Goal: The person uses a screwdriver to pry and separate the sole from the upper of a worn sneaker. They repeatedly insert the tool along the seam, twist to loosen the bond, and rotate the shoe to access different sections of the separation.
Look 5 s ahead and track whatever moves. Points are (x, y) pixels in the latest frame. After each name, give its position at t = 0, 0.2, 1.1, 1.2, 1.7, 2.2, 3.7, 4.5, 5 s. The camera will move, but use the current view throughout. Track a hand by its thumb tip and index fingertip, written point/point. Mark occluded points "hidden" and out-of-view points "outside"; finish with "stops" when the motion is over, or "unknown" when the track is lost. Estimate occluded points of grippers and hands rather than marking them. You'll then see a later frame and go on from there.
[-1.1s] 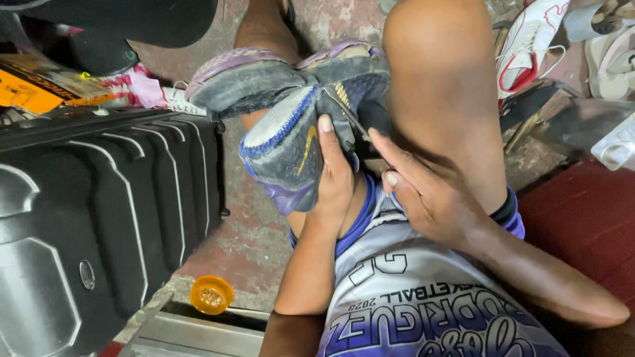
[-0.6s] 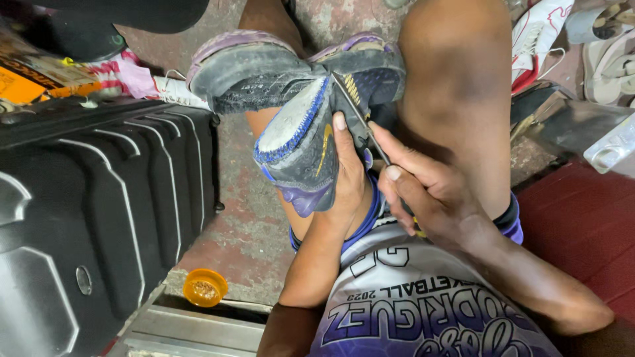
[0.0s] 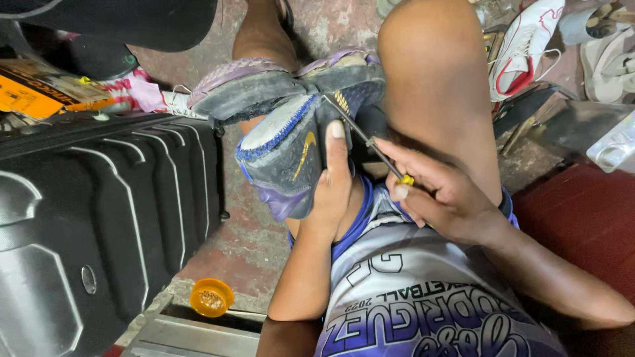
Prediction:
worn gray and purple sneaker: (296, 124) (300, 134) (307, 99) (307, 106) (283, 116) (278, 154) (288, 145) (298, 146) (314, 145)
screwdriver with black and yellow handle: (387, 162) (387, 168) (379, 139) (381, 147) (367, 152) (401, 157) (399, 164) (393, 165) (392, 163)
left hand: (335, 130)/(330, 113) (333, 140)/(330, 126) (348, 123)/(346, 99) (346, 109)/(347, 99) (317, 132)/(320, 111) (298, 171)/(324, 179) (326, 159)/(326, 144) (344, 151)/(346, 139) (362, 134)/(358, 121)
right hand: (395, 190)/(376, 144) (402, 195)/(383, 152) (389, 172)/(376, 124) (389, 169)/(372, 124) (380, 185)/(357, 138) (414, 198)/(399, 142) (415, 195)/(399, 154) (430, 201)/(406, 155) (415, 205)/(401, 153)

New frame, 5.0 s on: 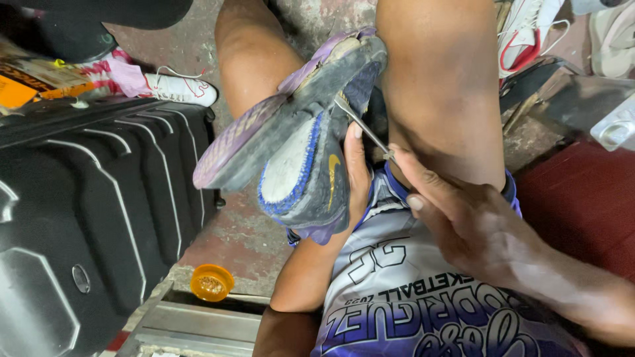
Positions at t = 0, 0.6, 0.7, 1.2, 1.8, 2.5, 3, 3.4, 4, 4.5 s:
worn gray and purple sneaker: (306, 139) (341, 152) (328, 154) (307, 135) (307, 144) (314, 133) stops
screwdriver with black and yellow handle: (392, 159) (387, 87) (394, 82) (422, 162) (410, 171) (414, 153) (421, 174) (423, 170) (412, 150) (398, 163)
left hand: (358, 126)/(353, 111) (363, 128)/(365, 109) (363, 132)/(366, 111) (348, 138)/(349, 116) (347, 139)/(346, 121) (352, 134)/(347, 111) (350, 134)/(349, 108) (349, 135)/(350, 107) (354, 138)/(352, 113) (353, 130)/(360, 123)
right hand: (416, 204)/(402, 148) (399, 103)/(383, 56) (413, 116)/(399, 53) (445, 208)/(427, 153) (433, 213)/(414, 161) (439, 198)/(417, 152) (442, 210)/(424, 162) (443, 208)/(424, 158) (438, 196)/(418, 148) (415, 179)/(393, 140)

